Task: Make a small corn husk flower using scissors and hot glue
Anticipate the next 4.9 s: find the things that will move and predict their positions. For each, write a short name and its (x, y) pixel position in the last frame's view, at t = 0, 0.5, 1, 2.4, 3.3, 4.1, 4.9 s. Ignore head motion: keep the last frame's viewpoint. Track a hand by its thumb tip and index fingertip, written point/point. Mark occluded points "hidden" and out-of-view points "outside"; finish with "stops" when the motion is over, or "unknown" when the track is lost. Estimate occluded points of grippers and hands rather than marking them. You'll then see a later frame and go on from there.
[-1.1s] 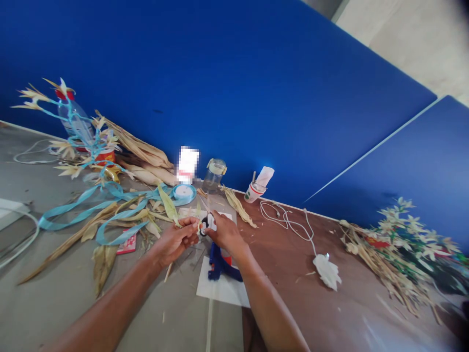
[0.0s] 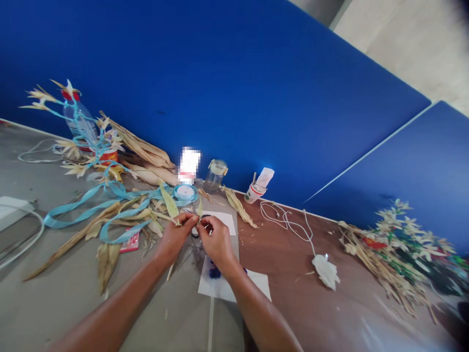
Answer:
left hand: (198, 217)/(199, 221) (204, 223)/(206, 221) (204, 223)/(203, 229) (200, 217)/(199, 224) (203, 224)/(203, 225) (206, 227)/(210, 226) (205, 229)/(205, 231)
right hand: (200, 226)/(198, 225) (208, 226)/(206, 231) (208, 224)/(207, 226) (220, 218)/(221, 220) (211, 225)/(211, 231) (206, 227)/(200, 225) (215, 220)/(214, 224)

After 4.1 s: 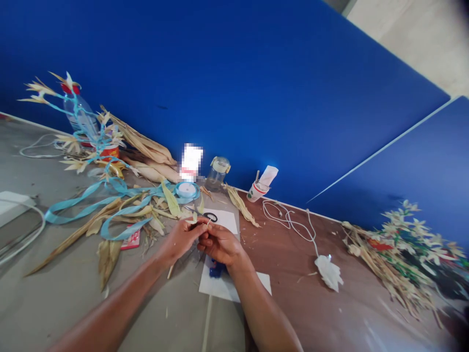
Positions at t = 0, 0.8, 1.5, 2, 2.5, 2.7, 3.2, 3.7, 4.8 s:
left hand: (208, 226)/(211, 224) (207, 228)/(206, 230) (206, 229)/(206, 233) (203, 231)/(203, 235) (202, 233)/(201, 237) (202, 234)/(201, 238) (199, 234)/(199, 238) (205, 227)/(199, 235) (207, 226)/(206, 230)
right hand: (208, 226)/(201, 224) (217, 219)/(216, 223) (207, 224)/(206, 227) (206, 228)/(207, 229) (207, 227)/(209, 229) (207, 227)/(210, 229) (213, 223)/(217, 226) (221, 217)/(224, 221) (210, 223)/(212, 226)

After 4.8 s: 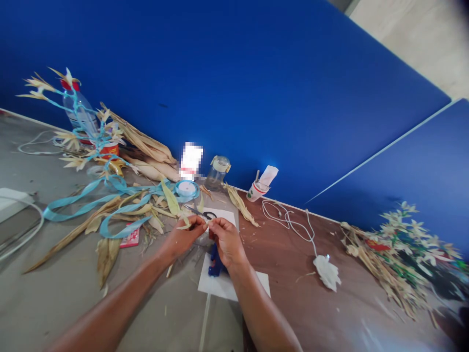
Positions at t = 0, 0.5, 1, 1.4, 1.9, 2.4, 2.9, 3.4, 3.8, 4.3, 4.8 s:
right hand: (210, 222)/(212, 225) (224, 216)/(225, 219) (219, 218)/(219, 222) (217, 219)/(218, 223) (215, 220)/(216, 225) (215, 222)/(216, 225) (214, 222)/(216, 225) (216, 219)/(215, 222) (208, 222)/(210, 219) (210, 222)/(211, 223) (210, 221)/(208, 223)

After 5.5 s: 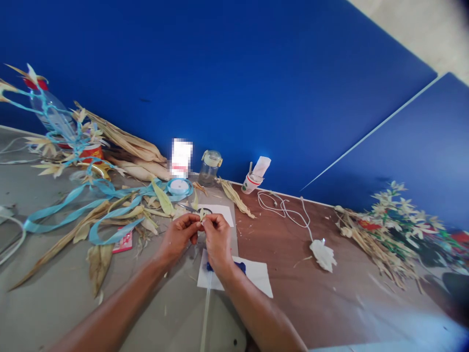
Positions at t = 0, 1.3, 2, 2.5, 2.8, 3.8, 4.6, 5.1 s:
blue hot glue gun: (213, 265) (216, 256) (204, 233) (213, 230) (215, 229) (217, 229) (217, 232) (217, 241)
small corn husk flower piece: (202, 217) (192, 211) stops
left hand: (205, 224)/(202, 223) (193, 215)/(192, 217) stops
right hand: (206, 220)/(205, 220) (225, 269)/(222, 249) (205, 246)/(206, 240) (206, 240)/(211, 242) (206, 240)/(212, 243) (207, 240)/(213, 244) (206, 245)/(213, 242) (220, 250)/(224, 244)

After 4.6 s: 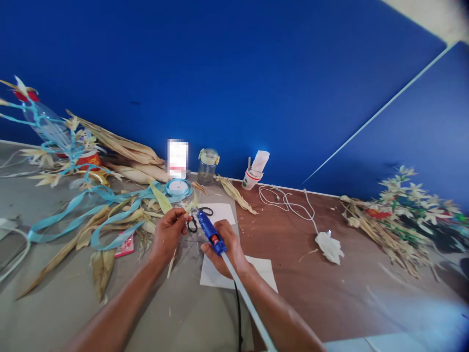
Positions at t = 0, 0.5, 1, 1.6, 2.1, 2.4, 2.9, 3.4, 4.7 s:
blue hot glue gun: (211, 233) (217, 239) (205, 252) stops
small corn husk flower piece: (190, 209) (188, 210) (190, 212) (192, 212) (191, 212) (191, 212) (191, 214) (191, 214) (197, 218)
left hand: (189, 215)/(187, 215) (188, 214)/(188, 216) (192, 216)/(191, 218) (193, 217)/(192, 219) (189, 219)/(191, 221) (188, 220)/(191, 223) (187, 219)/(190, 224) (186, 221)/(191, 220) (199, 221)/(195, 225)
right hand: (205, 245)/(211, 241) (222, 248)/(225, 242) (215, 226)/(210, 222) (198, 219)/(193, 215) (196, 225)/(188, 214) (196, 228)/(187, 215) (200, 220)/(197, 211) (198, 221)/(197, 215) (205, 217)/(201, 220)

